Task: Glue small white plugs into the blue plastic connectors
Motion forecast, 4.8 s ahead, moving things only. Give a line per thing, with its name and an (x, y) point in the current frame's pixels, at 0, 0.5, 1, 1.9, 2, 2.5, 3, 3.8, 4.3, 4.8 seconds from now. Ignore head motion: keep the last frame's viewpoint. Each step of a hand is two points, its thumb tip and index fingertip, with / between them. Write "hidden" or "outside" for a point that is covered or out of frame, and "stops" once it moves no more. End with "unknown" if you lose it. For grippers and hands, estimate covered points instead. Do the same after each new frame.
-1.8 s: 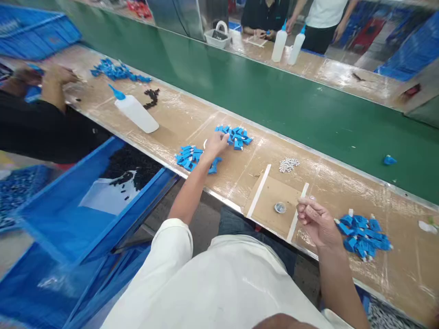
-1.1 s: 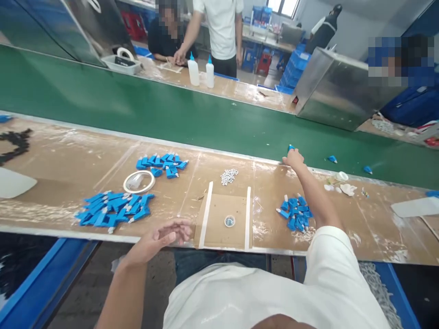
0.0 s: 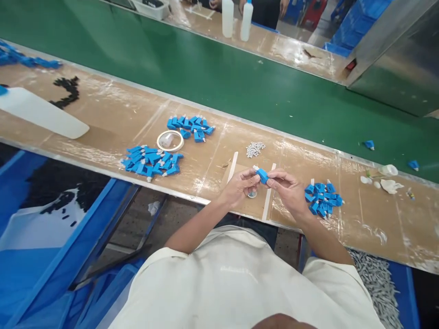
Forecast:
blue plastic connector: (262, 175) (248, 181) (233, 179) (226, 178) (226, 179) (240, 186) (244, 189) (241, 189) (240, 190) (226, 179)
thin wooden glue stick: hidden hidden hidden (252, 188) (252, 189) (260, 184) (260, 185) (255, 187) (254, 187) (255, 179)
left hand: (261, 177)/(261, 176) (249, 180)/(255, 175) (233, 176)/(237, 172) (229, 177)/(230, 174) (229, 177)/(230, 175) (243, 182)/(243, 186) (247, 187)/(247, 193) (246, 187)/(249, 192) (245, 189)/(248, 192) (230, 178)/(233, 178)
right hand: (268, 183)/(266, 177) (258, 186)/(255, 182) (254, 188)/(254, 183) (253, 189)/(248, 191) (253, 190)/(248, 193) (264, 181)/(263, 181) (269, 184)/(266, 184) (261, 186)/(256, 188) (259, 188)/(256, 190) (261, 181)/(256, 179)

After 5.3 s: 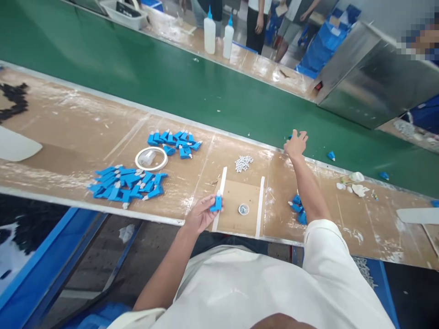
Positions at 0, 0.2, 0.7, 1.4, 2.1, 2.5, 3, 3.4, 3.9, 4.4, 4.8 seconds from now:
blue plastic connector: (217, 203) (215, 203) (213, 205) (211, 203) (216, 202) (219, 203) (216, 203) (216, 202) (215, 202) (216, 202) (230, 192)
left hand: (217, 200)/(216, 197) (217, 200)/(217, 197) (214, 200)/(213, 199) (211, 199)/(211, 196) (216, 198)/(215, 196) (217, 199)/(217, 198) (217, 199)/(219, 197) (215, 198)/(215, 197) (214, 198)/(215, 197) (216, 197)/(216, 196) (229, 187)/(230, 187)
right hand: (286, 144)/(291, 134) (288, 143)/(289, 136) (302, 190)/(300, 187) (252, 160)/(250, 162) (258, 162)/(258, 166) (268, 170)/(267, 171) (267, 150)/(264, 148) (269, 149)/(268, 148) (251, 158)/(249, 162) (253, 159)/(252, 161) (261, 171)/(264, 169)

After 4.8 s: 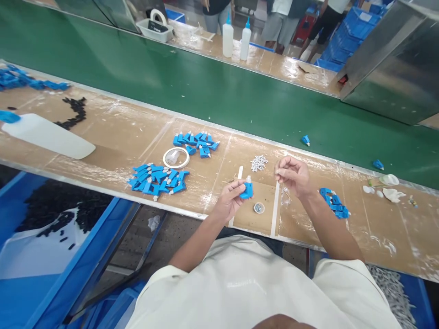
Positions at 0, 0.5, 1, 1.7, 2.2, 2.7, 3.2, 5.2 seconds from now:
blue plastic connector: (247, 190) (260, 192) (255, 191) (254, 192) (253, 193) (254, 193) (253, 193) hidden
blue plastic connector: (305, 140) (305, 140) (305, 140) (305, 140) (305, 140) (305, 140) (305, 140) (262, 125)
blue plastic connector: (378, 164) (378, 164) (378, 164) (378, 164) (378, 164) (378, 164) (378, 164) (331, 147)
small white plug: (277, 175) (269, 188) (266, 186) hidden hidden hidden hidden hidden
left hand: (245, 186)/(247, 186) (260, 189)/(260, 186) (256, 186)/(257, 187) (255, 187)/(256, 191) (252, 190)/(253, 188) (252, 190)/(253, 187) (254, 191)/(254, 188) (261, 133)/(260, 129)
right hand: (278, 170)/(281, 168) (271, 188)/(271, 184) (269, 185)/(266, 184) (262, 195)/(259, 195) (261, 190)/(260, 193) (258, 189)/(258, 192) (258, 190)/(259, 191) (322, 155)/(323, 147)

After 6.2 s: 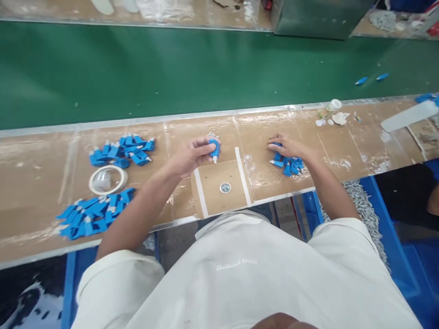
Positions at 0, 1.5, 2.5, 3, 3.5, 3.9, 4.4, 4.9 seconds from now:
blue plastic connector: (214, 149) (194, 173) (197, 176) (195, 178) (193, 179) (179, 173) (172, 166) (172, 167)
left hand: (218, 146)/(217, 145) (199, 170)/(208, 160) (209, 177)/(220, 173) (209, 178)/(220, 175) (208, 179)/(219, 174) (193, 175)/(199, 170) (193, 169)/(194, 171) (193, 169)/(197, 168)
right hand: (267, 146)/(264, 145) (221, 180)/(221, 176) (230, 172)/(226, 172) (225, 178)/(216, 178) (225, 179)/(218, 181) (230, 172)/(225, 168) (220, 133)/(218, 136) (215, 125)/(216, 129)

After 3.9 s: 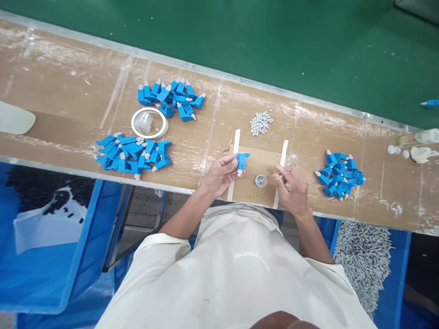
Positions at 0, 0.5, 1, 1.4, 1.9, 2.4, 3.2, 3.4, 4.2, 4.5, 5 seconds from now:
blue plastic connector: (241, 162) (241, 155) (242, 156) (249, 156) (259, 164) (259, 168) (258, 167) (258, 171) (256, 175) (258, 179) (228, 137)
thin wooden glue stick: (272, 170) hidden hidden hidden hidden hidden hidden hidden hidden hidden (271, 153)
small white plug: hidden hidden hidden (279, 138) (266, 171) hidden hidden hidden hidden hidden hidden
left hand: (241, 161)/(244, 157) (241, 154)/(239, 156) (242, 154)/(243, 154) (247, 156)/(254, 150) (257, 164)/(262, 155) (258, 169)/(261, 156) (259, 164)/(259, 163) (261, 164)/(257, 169) (259, 170)/(256, 171) (263, 171)/(258, 176) (235, 136)/(229, 135)
right hand: (277, 173)/(273, 166) (276, 122)/(271, 124) (274, 110)/(272, 115) (278, 136)/(277, 137) (268, 173)/(268, 168) (266, 176)/(266, 174) (267, 174)/(267, 174) (267, 174)/(264, 175) (263, 179)/(257, 183) (261, 186)/(263, 185) (272, 171)/(275, 159)

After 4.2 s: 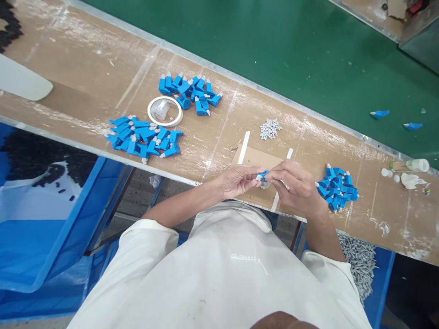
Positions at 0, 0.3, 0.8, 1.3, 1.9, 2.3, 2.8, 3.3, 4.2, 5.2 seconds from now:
blue plastic connector: (263, 175) (264, 179) (241, 137) hidden hidden hidden hidden hidden hidden hidden
blue plastic connector: (380, 113) (380, 113) (380, 113) (380, 113) (362, 104) (328, 166) (253, 163) (249, 160) (272, 182) (271, 184)
thin wooden glue stick: hidden hidden (281, 157) hidden hidden hidden hidden hidden (284, 180) (280, 181)
left hand: (265, 171)/(263, 172) (269, 173)/(264, 177) (248, 137)/(241, 135) (215, 125)/(213, 125) (260, 157)/(253, 160) (301, 159)/(293, 156) (252, 153)/(250, 153) (251, 153)/(249, 152) (267, 173)/(264, 176) (267, 176)/(266, 181)
right hand: (269, 180)/(264, 183) (268, 185)/(269, 185) (279, 173)/(283, 163) (340, 133)/(353, 143) (343, 104)/(343, 104) (291, 165)/(295, 153) (264, 177)/(262, 174) (268, 178)/(264, 179) (296, 180)/(291, 178) (287, 183)/(281, 181)

